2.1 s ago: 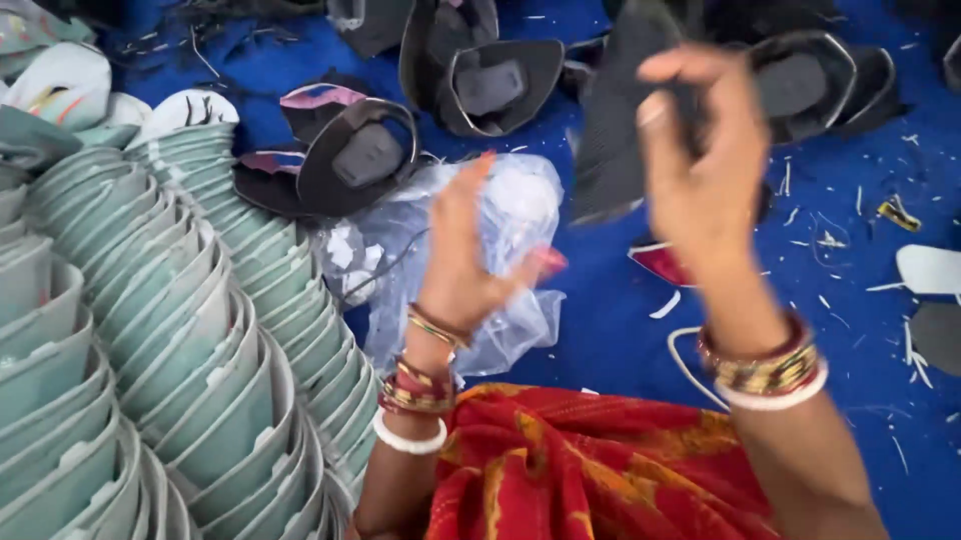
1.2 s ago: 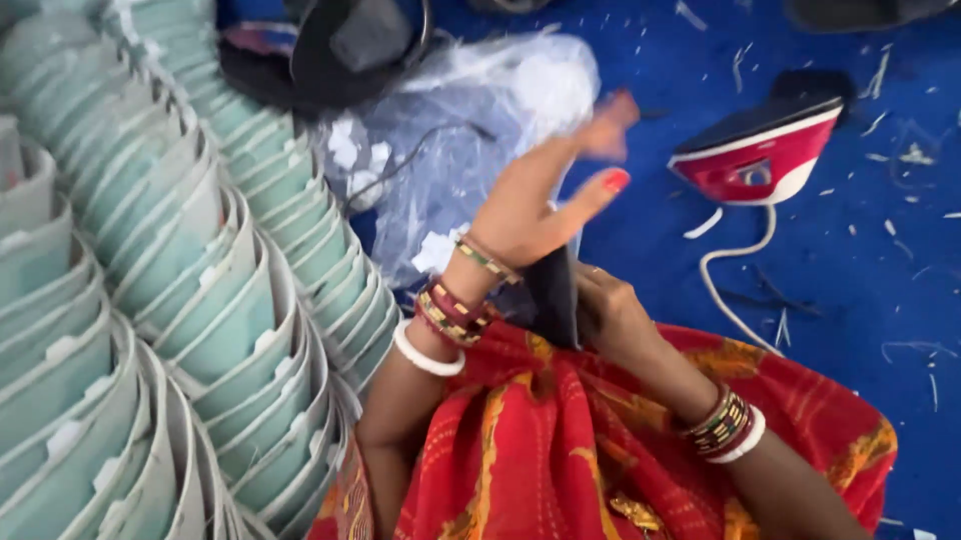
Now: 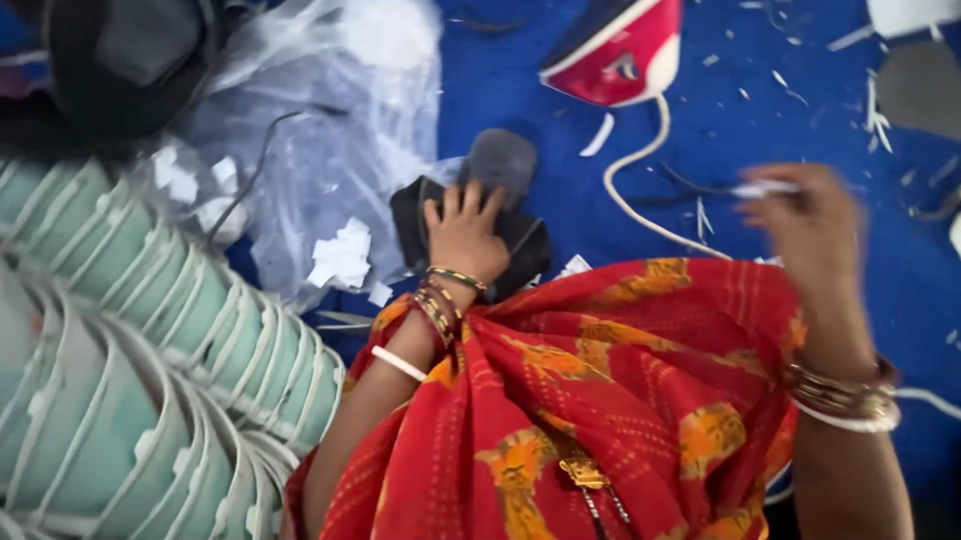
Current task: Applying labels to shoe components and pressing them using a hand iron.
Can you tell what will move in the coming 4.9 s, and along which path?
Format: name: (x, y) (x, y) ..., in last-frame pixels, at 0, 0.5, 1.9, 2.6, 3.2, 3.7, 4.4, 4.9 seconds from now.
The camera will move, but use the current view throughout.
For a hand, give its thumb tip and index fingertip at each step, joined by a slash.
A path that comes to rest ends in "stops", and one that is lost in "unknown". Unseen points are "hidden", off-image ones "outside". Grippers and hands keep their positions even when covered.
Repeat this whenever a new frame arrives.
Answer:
pink and white hand iron: (619, 52) (619, 52) (514, 127) (527, 141) (529, 138) (524, 146) (587, 49) (587, 49)
black shoe upper with grey tongue: (478, 218) (464, 209) (462, 221) (467, 227) (469, 227) (470, 227) (487, 223) (546, 77)
small white label: (758, 189) (506, 150) (483, 157) hidden hidden hidden (505, 153) hidden
left hand: (491, 236)/(498, 189) (489, 231)/(486, 184) (491, 225)/(475, 161) (505, 241)/(498, 202) (506, 237)/(503, 201) (501, 237)/(499, 203) (494, 223)/(487, 179) (343, 65)/(344, 41)
right hand: (754, 198)/(755, 177) (516, 133)/(512, 127) (486, 143)/(526, 110) (485, 161)/(520, 133) (485, 160)/(518, 131) (487, 158)/(521, 128) (672, 47)/(655, 54) (543, 186)/(535, 132)

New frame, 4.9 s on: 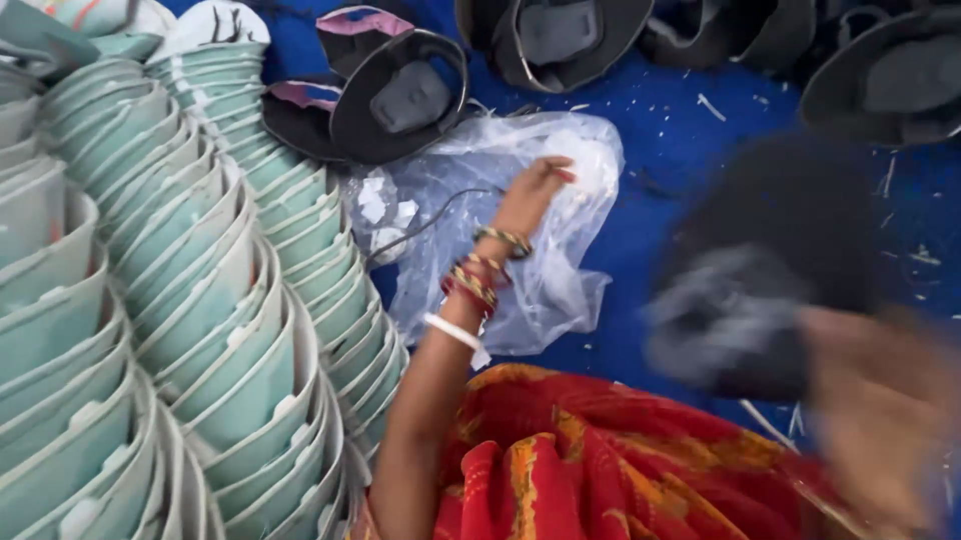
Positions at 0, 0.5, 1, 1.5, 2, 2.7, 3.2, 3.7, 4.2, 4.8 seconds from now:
black shoe upper with grey tongue: (571, 33) (566, 19) (750, 143) outside (651, 370) (619, 352) (605, 341) (636, 342) (650, 338) (653, 334)
small white label: hidden hidden hidden hidden hidden hidden hidden (490, 336) (661, 295) (661, 294)
left hand: (561, 179)/(569, 164) (539, 90)/(528, 77) (560, 125)/(583, 117) (605, 323)/(613, 286) (644, 378)/(667, 345) (617, 372)/(627, 339) (625, 369)/(635, 338) (631, 360)/(642, 339) (629, 347)/(650, 306) (635, 345)/(655, 294)
right hand: (734, 346)/(743, 303) outside (723, 265)/(813, 203) (709, 324)/(690, 250) (674, 337)/(656, 298) (538, 337)/(541, 322) (487, 307)/(487, 299) (501, 322)/(496, 315) (670, 290)/(667, 283) (738, 374)/(752, 367)

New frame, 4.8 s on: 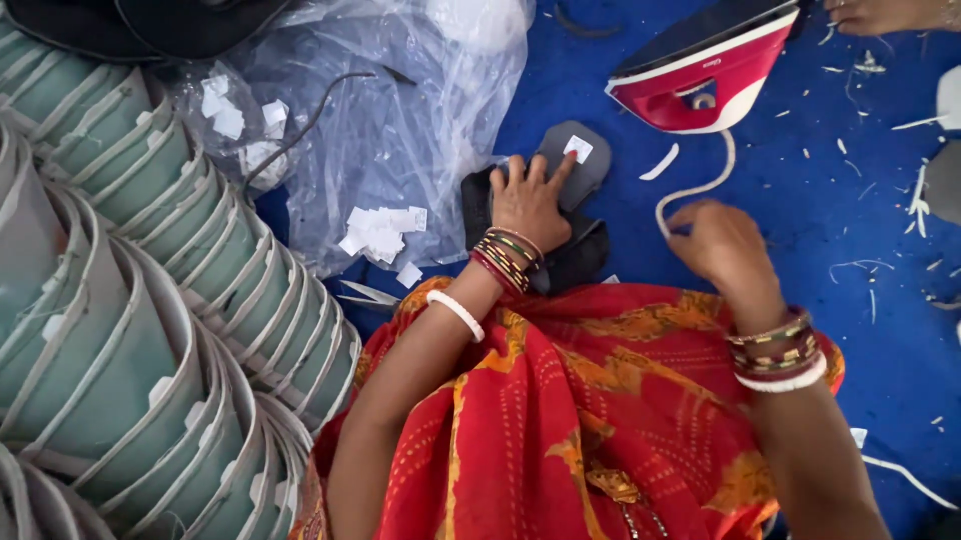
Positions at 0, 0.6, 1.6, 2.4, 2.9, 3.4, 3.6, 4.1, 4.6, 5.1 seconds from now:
pink and white hand iron: (706, 72) (645, 135) (611, 140) outside (702, 71) stops
black shoe upper with grey tongue: (541, 210) (543, 212) (537, 220) (538, 210) (546, 233) hidden hidden hidden hidden hidden
black shoe upper with grey tongue: outside outside outside outside outside outside outside outside hidden (518, 192)
clear plastic bag: (398, 127) (398, 127) (398, 127) (398, 127) (398, 127) (398, 127) (386, 110) (333, 112) (328, 147) (328, 147)
small white label: (578, 148) (579, 150) hidden (580, 143) (571, 179) hidden hidden hidden hidden hidden
left hand: (558, 214)/(572, 151) (558, 220)/(574, 152) (553, 237)/(577, 205) (551, 233)/(562, 204) (544, 236)/(554, 195) (459, 116)/(449, 50) (484, 161)/(484, 103) (365, 179)/(345, 165) (386, 98)/(341, 39) (379, 101)/(436, 113)
right hand: (667, 221)/(680, 211) (616, 122)/(666, 112) (563, 137)/(607, 119) (675, 1)/outside (664, 169)/(661, 146) (680, 46)/outside outside outside outside (538, 206)/(550, 97)

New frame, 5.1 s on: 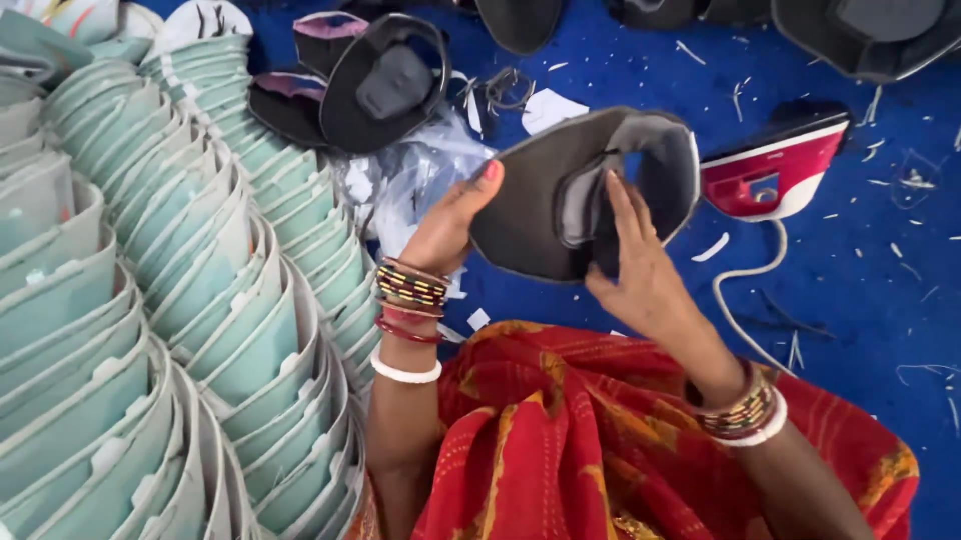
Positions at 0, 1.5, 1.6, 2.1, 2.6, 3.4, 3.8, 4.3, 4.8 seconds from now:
pink and white hand iron: (769, 168) (769, 168) (769, 168) (769, 168) (769, 168) (769, 168) (769, 168) (769, 168) (695, 200)
black shoe upper with grey tongue: (589, 195) (551, 250) (550, 252) (545, 258) (554, 257) (548, 259) (555, 263) (560, 260) (561, 268)
small white label: hidden hidden hidden hidden (436, 275) (631, 228) (601, 232) stops
left hand: (490, 169)/(526, 184) (590, 271)/(589, 246) (588, 272)/(588, 246) (585, 274)/(588, 247) (593, 277)/(591, 248) (570, 286)/(583, 246) (584, 291)/(594, 234) stops
right hand: (597, 258)/(614, 175) (453, 242)/(449, 237) (442, 264)/(435, 259) (433, 278)/(435, 269) (438, 272)/(438, 266) (624, 233)/(612, 226) (606, 228)/(606, 217) (664, 253)/(696, 241) (675, 192)/(701, 188)

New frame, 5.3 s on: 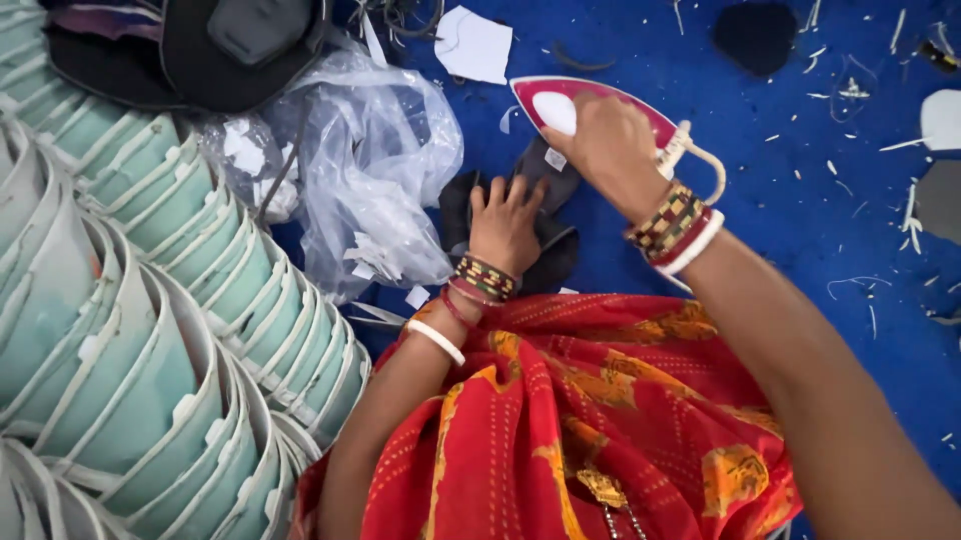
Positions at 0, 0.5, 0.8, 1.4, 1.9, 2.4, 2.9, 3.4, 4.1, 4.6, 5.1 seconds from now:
pink and white hand iron: (598, 123) (578, 143) (596, 161) (585, 178) (654, 51) (767, 121) stops
black shoe upper with grey tongue: (514, 222) (508, 233) (508, 231) (512, 243) (519, 227) (523, 258) (778, 180) hidden hidden hidden hidden
left hand: (531, 227)/(545, 183) (530, 227)/(533, 212) (530, 227)/(532, 214) (527, 242)/(533, 213) (529, 234)/(532, 209) (540, 230)/(545, 218) (474, 98)/(465, 37) (537, 182)/(550, 160) (470, 140)/(482, 122) outside outside
right hand: (544, 135)/(580, 122) (522, 157)/(554, 137) (548, 180)/(576, 152) (538, 174)/(569, 154) (707, 54)/(681, 49) (742, 196)/(728, 191) (732, 242)/(726, 222) (802, 297)/(839, 292) outside unknown

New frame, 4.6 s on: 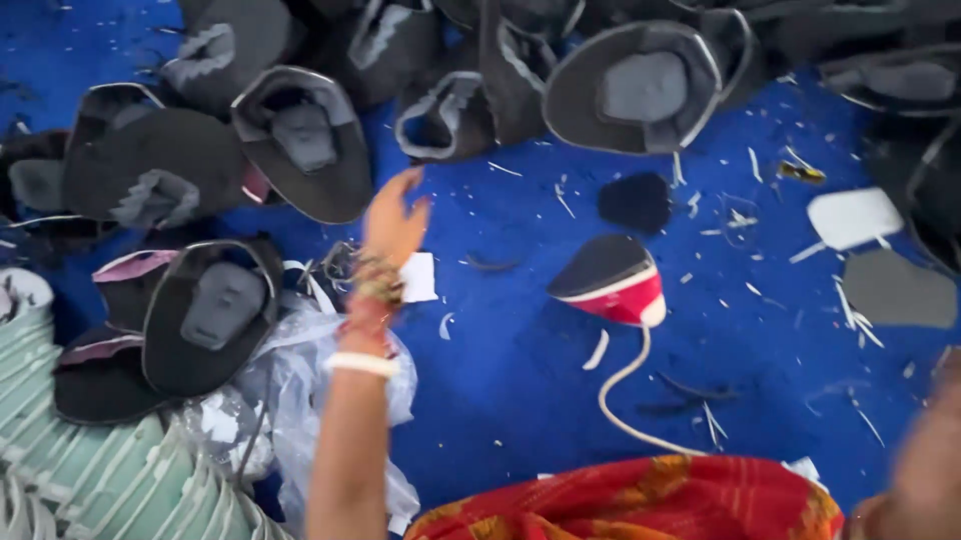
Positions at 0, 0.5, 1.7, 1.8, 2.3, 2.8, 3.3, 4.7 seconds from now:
black shoe upper with grey tongue: (447, 117) (411, 180) (517, 423) (512, 409) (504, 406) stops
small white label: hidden hidden hidden hidden (601, 469) (602, 450) hidden (514, 359)
left hand: (420, 205)/(415, 175) (402, 218)/(394, 209) (511, 458)/(511, 455) (505, 434)/(504, 433) (502, 440)/(503, 378) (506, 441)/(495, 392) (506, 436)/(500, 390) (503, 420)/(505, 379)

